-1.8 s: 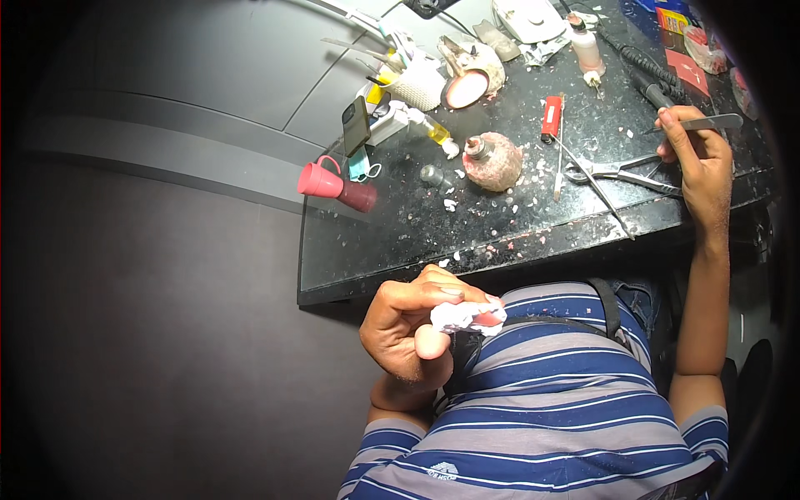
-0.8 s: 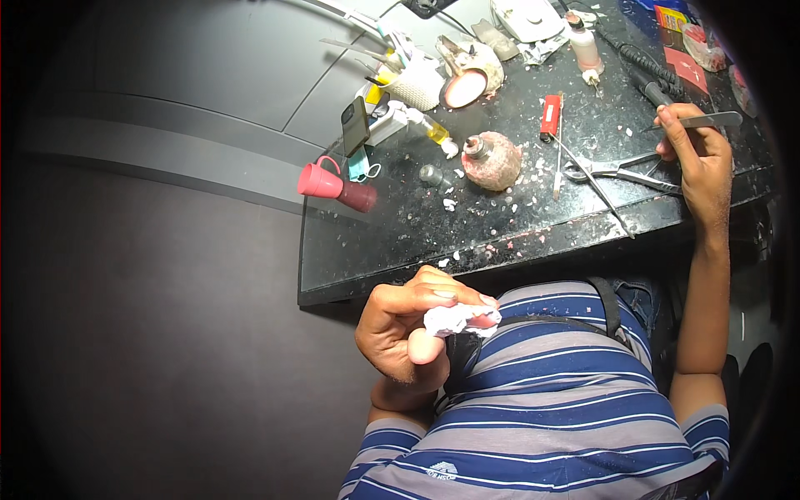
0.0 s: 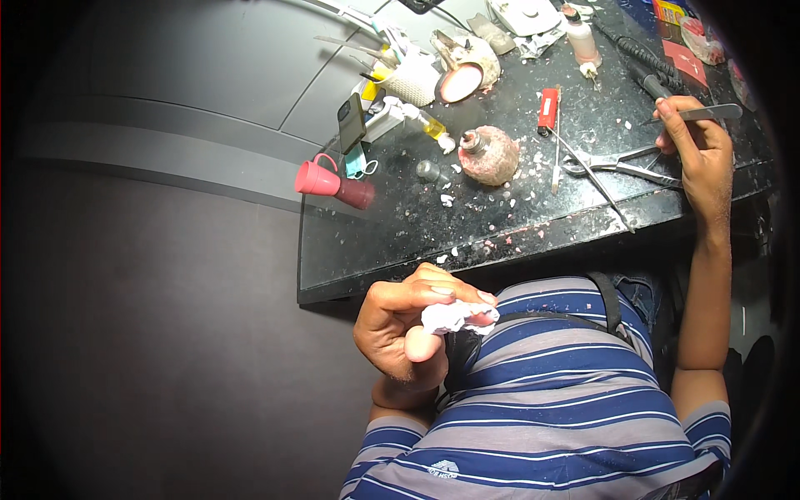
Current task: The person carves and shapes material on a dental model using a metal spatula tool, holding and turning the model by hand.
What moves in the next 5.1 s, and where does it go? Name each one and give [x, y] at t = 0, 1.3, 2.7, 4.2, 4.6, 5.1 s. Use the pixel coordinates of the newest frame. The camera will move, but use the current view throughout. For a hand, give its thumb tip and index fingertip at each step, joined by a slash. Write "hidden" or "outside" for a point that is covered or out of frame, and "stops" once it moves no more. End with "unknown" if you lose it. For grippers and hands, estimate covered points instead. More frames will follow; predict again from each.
white dental model with pink wax: [460, 317] [468, 270] [503, 290] [493, 297] [495, 297] [501, 277]
flat metal carving spatula: [699, 115] [705, 124] [618, 340] [606, 340] [611, 337] [665, 301]
left hand: [431, 367]/[439, 293] [503, 295]/[437, 242] [502, 336]/[502, 223] [499, 321]/[496, 231] [500, 320]/[497, 228] [541, 299]/[486, 246]
right hand: [661, 106]/[656, 107] [670, 108]/[664, 103] [556, 309]/[554, 295] [542, 321]/[537, 304] [543, 316]/[540, 308] [597, 320]/[602, 279]

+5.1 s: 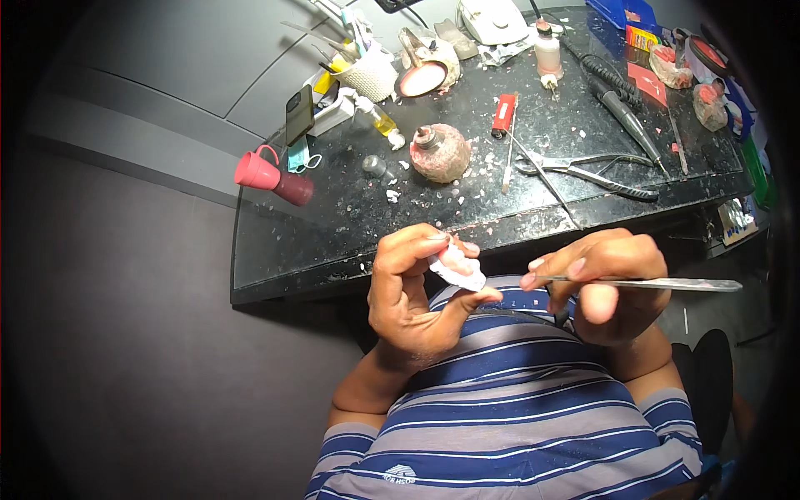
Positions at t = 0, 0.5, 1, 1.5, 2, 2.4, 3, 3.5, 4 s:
white dental model with pink wax: [458, 267] [452, 280] [446, 281] [447, 281] [446, 282] [446, 282] [448, 281] [455, 282] [445, 280]
flat metal carving spatula: [631, 282] [551, 343] [538, 354] [540, 350] [536, 353] [535, 353] [534, 351] [568, 330] [534, 349]
left hand: [496, 291]/[443, 235] [508, 317]/[429, 258] [499, 300]/[431, 261] [495, 295]/[434, 259] [490, 289]/[436, 259] [487, 287]/[435, 260] [491, 287]/[436, 260] [503, 302]/[434, 262] [495, 305]/[425, 264]
right hand: [567, 302]/[566, 265] [500, 321]/[490, 286] [494, 327]/[485, 288] [500, 320]/[487, 286] [496, 318]/[483, 289] [492, 317]/[478, 290] [500, 316]/[492, 284] [509, 299]/[505, 274] [490, 322]/[480, 290]

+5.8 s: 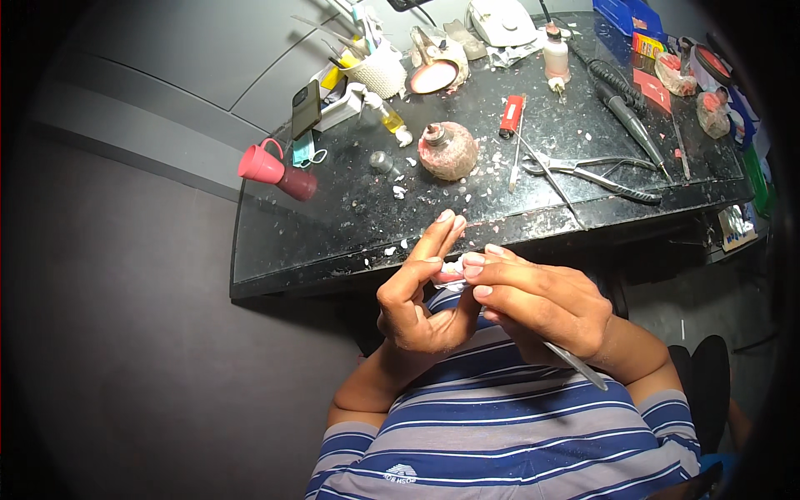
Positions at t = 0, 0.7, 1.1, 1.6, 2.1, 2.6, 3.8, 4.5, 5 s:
white dental model with pink wax: [450, 272] [449, 275] [450, 276] [455, 279] [457, 285] [457, 293] [453, 286] [452, 286] [458, 284]
flat metal carving spatula: [541, 337] [534, 344] [541, 338] [549, 331] [557, 322] [565, 320] [558, 312] [563, 290] [608, 277]
left hand: [501, 296]/[434, 258] [501, 295]/[434, 260] [499, 297]/[435, 258] [484, 282]/[439, 256] [494, 305]/[442, 259] [492, 322]/[446, 262] [449, 309]/[471, 244] [446, 306]/[471, 244] [440, 297]/[476, 232]

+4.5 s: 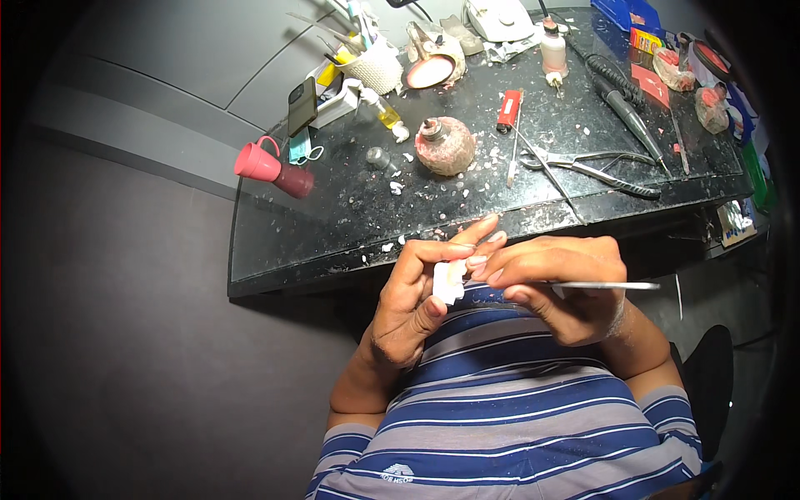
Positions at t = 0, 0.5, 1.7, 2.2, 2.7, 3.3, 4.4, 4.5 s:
white dental model with pink wax: [450, 281] [457, 279] [458, 261] [455, 266] [454, 267] [455, 267] [442, 256] [448, 252]
flat metal carving spatula: [562, 285] [608, 271] [554, 284] [554, 297] [552, 305] [554, 294] [608, 227] [572, 269]
left hand: [444, 302]/[469, 238] [438, 292]/[474, 226] [473, 265]/[450, 227] [471, 266]/[451, 227] [471, 269]/[451, 230] [465, 265]/[450, 230] [467, 263]/[439, 225] [471, 257]/[440, 222]
right hand: [504, 288]/[501, 273] [550, 290]/[545, 260] [499, 277]/[491, 251] [496, 289]/[487, 266] [494, 292]/[484, 271] [494, 287]/[485, 266] [566, 244]/[556, 227] [524, 266]/[524, 240]

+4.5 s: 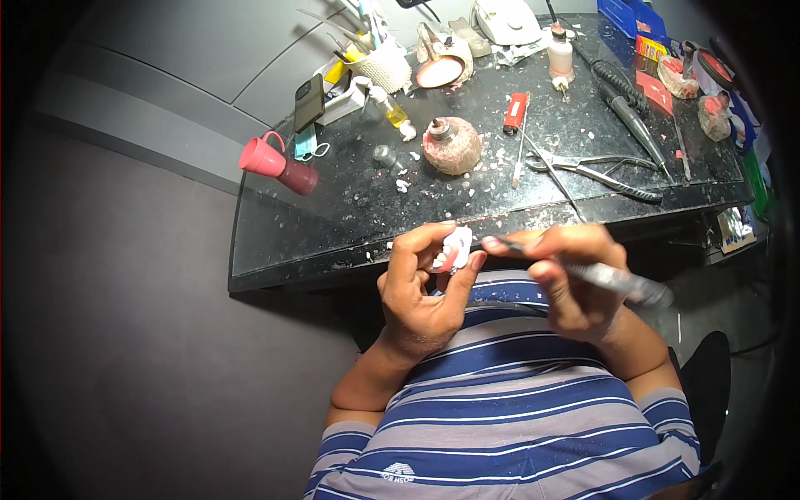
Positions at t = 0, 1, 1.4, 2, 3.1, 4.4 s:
flat metal carving spatula: [578, 267] [559, 279] [562, 276] [562, 270] [563, 290] [561, 284]
left hand: [476, 255]/[447, 220] [485, 279]/[453, 217] [484, 276]/[452, 219] [482, 273]/[452, 215] [467, 281]/[462, 227] [467, 279]/[462, 223]
right hand: [531, 264]/[531, 238] [506, 265]/[503, 245] [508, 264]/[503, 246] [512, 257]/[507, 240] [504, 281]/[501, 258] [498, 278]/[496, 260]

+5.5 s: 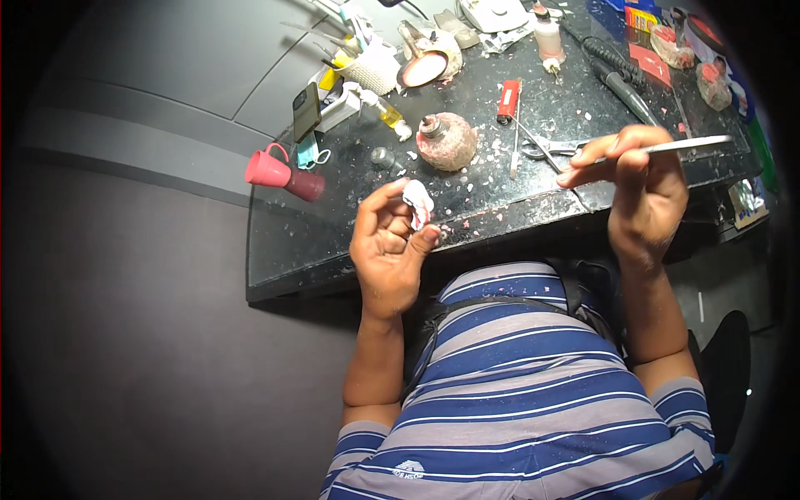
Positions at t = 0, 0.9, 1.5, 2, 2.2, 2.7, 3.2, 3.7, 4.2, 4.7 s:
white dental model with pink wax: [419, 204] [381, 150] [393, 121] [387, 132] [382, 158] [402, 229] [416, 261] [414, 257] [413, 245] [415, 243]
flat metal carving spatula: [650, 150] [670, 109] [662, 109] [661, 110] [666, 117] [665, 120] [663, 118] stops
left hand: [437, 222]/[401, 177] [379, 157]/[362, 128] [386, 125]/[379, 106] [381, 139]/[376, 118] [376, 168]/[369, 136] [389, 245]/[372, 170] [403, 275]/[394, 189] [390, 275]/[402, 191] [391, 262]/[402, 188] [400, 259]/[395, 188]
right hand: [639, 156]/[613, 143] [646, 103]/[628, 105] [635, 105]/[619, 104] [634, 106]/[619, 106] [634, 111]/[621, 107] [629, 111]/[620, 107] [628, 110]/[620, 105] stops

